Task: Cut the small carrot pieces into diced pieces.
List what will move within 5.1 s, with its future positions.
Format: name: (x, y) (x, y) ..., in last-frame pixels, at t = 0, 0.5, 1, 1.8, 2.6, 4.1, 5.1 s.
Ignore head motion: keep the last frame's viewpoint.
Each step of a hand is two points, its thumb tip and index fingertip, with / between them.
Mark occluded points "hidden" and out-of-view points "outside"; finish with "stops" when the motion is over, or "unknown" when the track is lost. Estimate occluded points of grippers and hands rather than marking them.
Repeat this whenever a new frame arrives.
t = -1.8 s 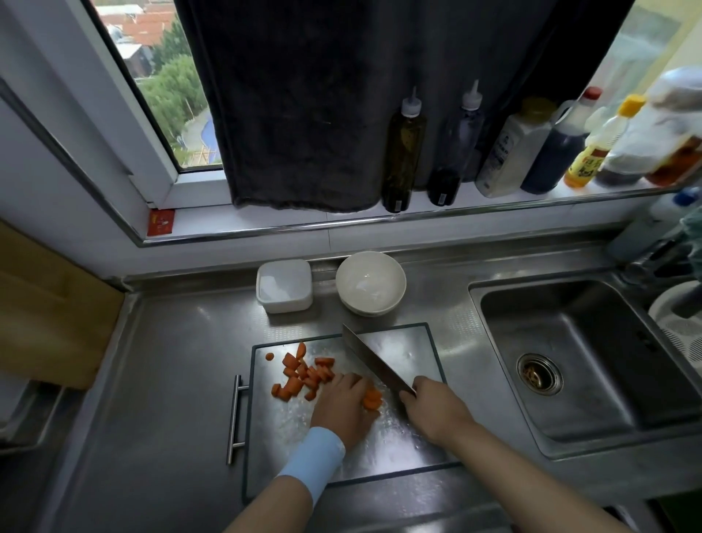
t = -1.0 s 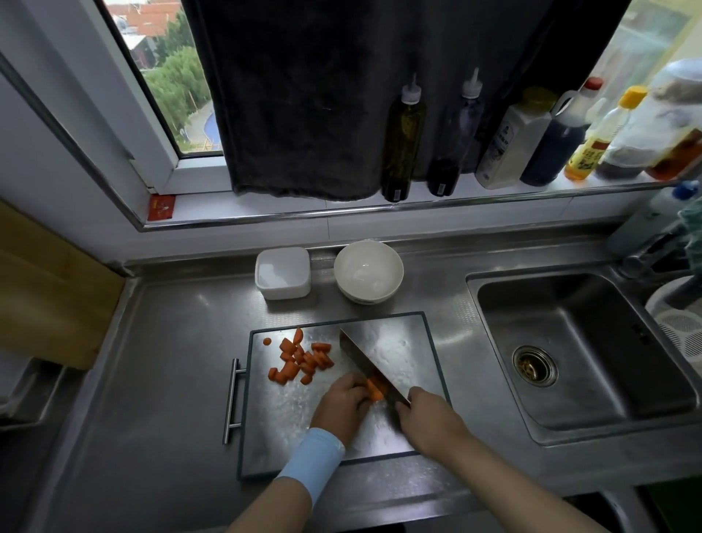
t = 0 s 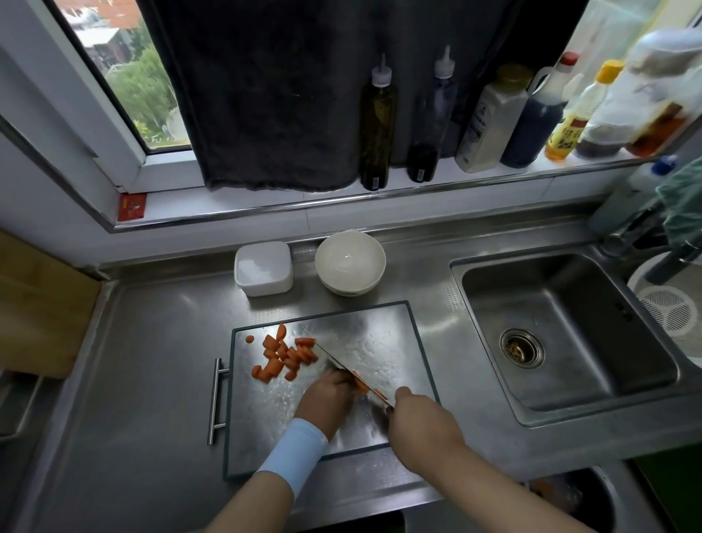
steel kitchen cleaver: (363, 385) (364, 380) (358, 374) (359, 382) (359, 348) (363, 327) (386, 360)
left hand: (351, 407)/(362, 394) (356, 403)/(361, 392) (354, 402)/(359, 392) (355, 398)/(358, 390) (360, 386)/(360, 379) (281, 353)/(287, 355) (373, 384)/(356, 356)
right hand: (404, 416)/(400, 411) (394, 411)/(395, 413) (381, 401)/(389, 407) (389, 416)/(390, 416) (377, 372)/(385, 382) (389, 350)/(392, 354) (411, 384)/(412, 386)

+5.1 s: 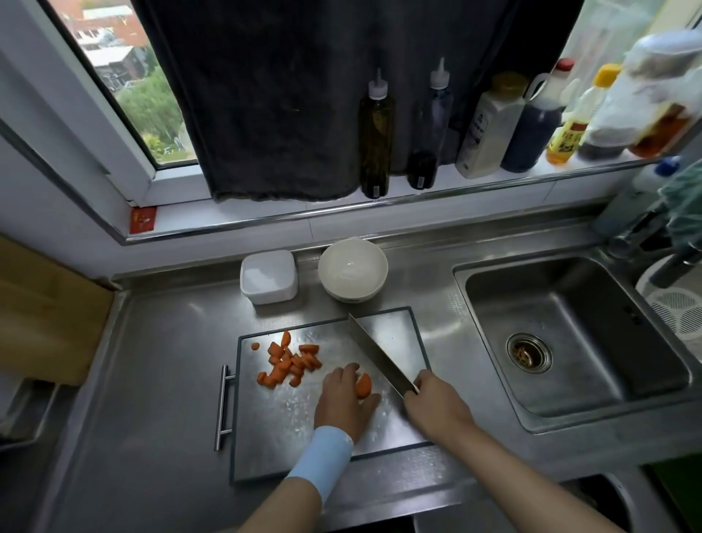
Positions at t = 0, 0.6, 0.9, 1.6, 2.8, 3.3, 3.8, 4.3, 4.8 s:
steel kitchen cleaver: (387, 366) (374, 378) (369, 385) (369, 381) (365, 382) (367, 390) (371, 390) (367, 385) (373, 395)
left hand: (376, 391)/(358, 363) (364, 405)/(367, 398) (365, 405)/(370, 395) (364, 402)/(367, 395) (366, 398)/(367, 396) (364, 400)/(366, 395) stops
right hand: (413, 390)/(414, 392) (398, 393)/(398, 400) (406, 410)/(399, 404) (406, 410)/(401, 406) (395, 408)/(396, 410) (402, 415)/(401, 415) (400, 415)/(401, 417) (396, 409)/(397, 417) (406, 421)/(408, 426)

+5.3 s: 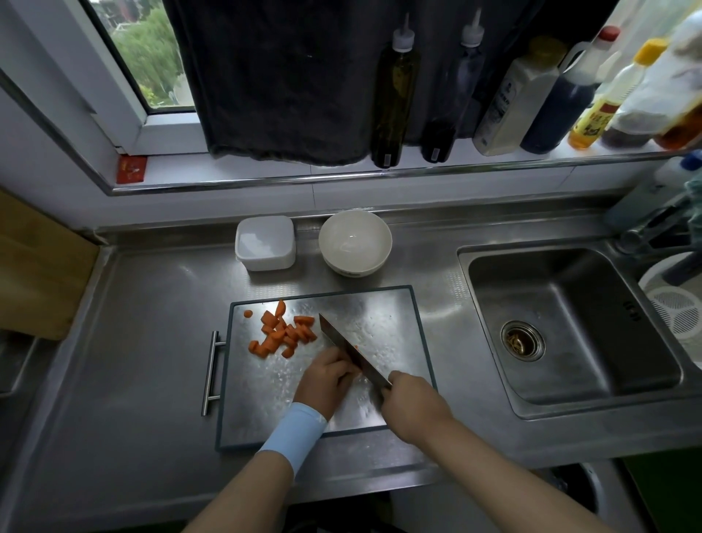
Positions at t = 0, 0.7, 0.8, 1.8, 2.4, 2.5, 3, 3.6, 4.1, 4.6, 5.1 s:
steel kitchen cleaver: (363, 363) (372, 375) (370, 375) (365, 368) (360, 374) (362, 373) (371, 340) (380, 339) (378, 322) (357, 354) (363, 362)
orange carrot piece: (358, 371) (360, 365) (359, 366) (358, 356) (357, 358) (358, 358) (359, 351) (362, 348) (364, 346) (350, 333) (350, 333)
left hand: (354, 375)/(357, 372) (352, 377)/(357, 370) (352, 376)/(358, 369) (348, 371)/(351, 369) (344, 375)/(349, 371) (344, 374)/(348, 371) (328, 338)/(332, 331) (357, 368)/(365, 325) (342, 355)/(364, 324) (310, 344)/(326, 341) (324, 317)/(345, 314)
right hand: (388, 391)/(390, 398) (401, 399)/(399, 406) (402, 401)/(398, 407) (390, 393)/(391, 405) (386, 406)/(387, 406) (387, 403)/(388, 408) (392, 366)/(394, 376) (390, 364)/(391, 376) (385, 344)/(384, 357) (388, 368)/(383, 346) (400, 375)/(390, 351)

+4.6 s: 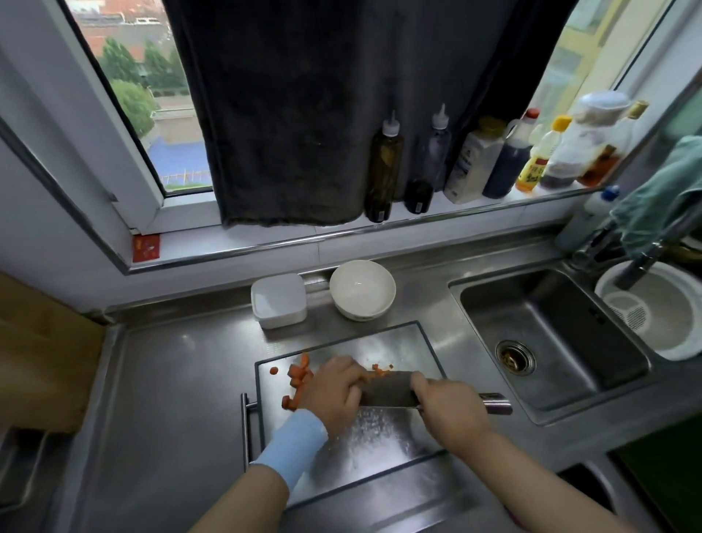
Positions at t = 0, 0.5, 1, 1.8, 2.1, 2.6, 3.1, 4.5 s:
steel kitchen cleaver: (395, 389) (401, 395) (417, 392) (414, 370) (397, 383) (411, 366) (373, 362) (371, 357)
orange carrot piece: (380, 369) (380, 369) (396, 371) (405, 367) (409, 366) (404, 358) stops
left hand: (355, 386)/(367, 381) (359, 359)/(376, 354) (389, 368)/(399, 359) (345, 383)/(347, 366) (338, 384)/(347, 371) (330, 386)/(344, 374) (337, 363)/(328, 349) (341, 368)/(330, 371)
right hand: (426, 397)/(416, 377) (437, 401)/(423, 381) (450, 396)/(437, 383) (432, 387)/(430, 394) (419, 394)/(416, 395) (429, 370)/(438, 377) (392, 370)/(391, 374) (389, 370)/(385, 366)

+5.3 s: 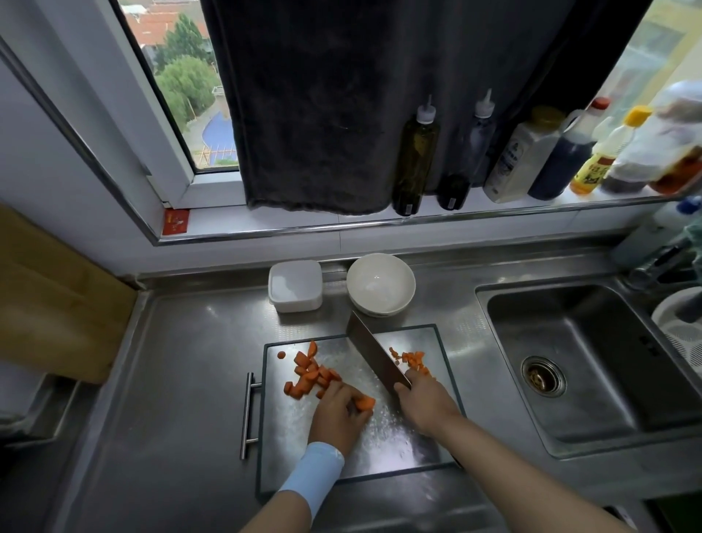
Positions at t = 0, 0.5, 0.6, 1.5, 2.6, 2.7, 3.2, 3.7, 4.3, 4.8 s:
steel kitchen cleaver: (381, 364) (388, 373) (387, 372) (397, 397) (404, 391) (404, 388) (395, 392) (389, 398) (382, 382) (381, 382)
orange carrot piece: (365, 403) (373, 399) (383, 412) (379, 419) (384, 403) (384, 398) stops
half-round carrot slice: hidden hidden (370, 391) (346, 375) stops
left hand: (372, 407)/(366, 401) (378, 400)/(375, 391) (386, 414)/(384, 403) (384, 418)/(381, 412) (380, 411)/(383, 408) (381, 408)/(382, 406) (381, 408)/(385, 402) (380, 407)/(383, 398) (378, 412)/(381, 408) (379, 409)/(382, 406)
right hand: (397, 380)/(398, 374) (403, 389)/(402, 389) (403, 388)/(402, 388) (420, 411)/(426, 422) (424, 408)/(428, 421) (423, 405)/(426, 417) (422, 412)/(421, 415) (420, 436)/(416, 416) (405, 413)/(402, 411) (407, 413)/(405, 415)

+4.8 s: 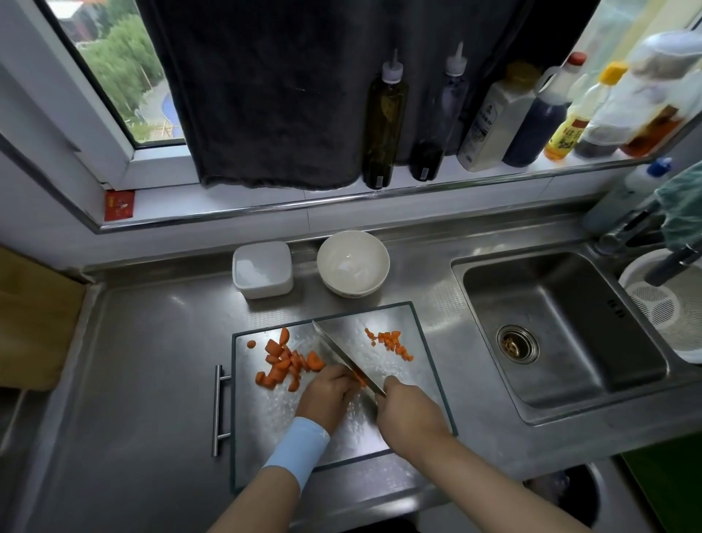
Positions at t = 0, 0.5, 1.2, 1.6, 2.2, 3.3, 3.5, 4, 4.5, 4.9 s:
steel kitchen cleaver: (355, 367) (362, 375) (354, 367) (359, 349) (380, 350) (360, 371) (363, 373) (366, 365) (362, 372) (368, 375)
left hand: (356, 392)/(359, 389) (357, 393)/(359, 389) (356, 391)/(359, 390) (360, 385)/(361, 378) (360, 378)/(357, 372) (361, 381)/(365, 375) (361, 384)/(364, 382) (358, 389)/(361, 386) (359, 394)/(363, 387) (356, 395)/(362, 390)
right hand: (383, 396)/(382, 399) (394, 410)/(390, 405) (375, 392)/(377, 396) (384, 375)/(388, 385) (396, 372)/(402, 381) (390, 392)/(392, 386) (392, 396)/(395, 388) (383, 387)/(386, 391) (388, 393)/(389, 389) (396, 401)/(399, 400)

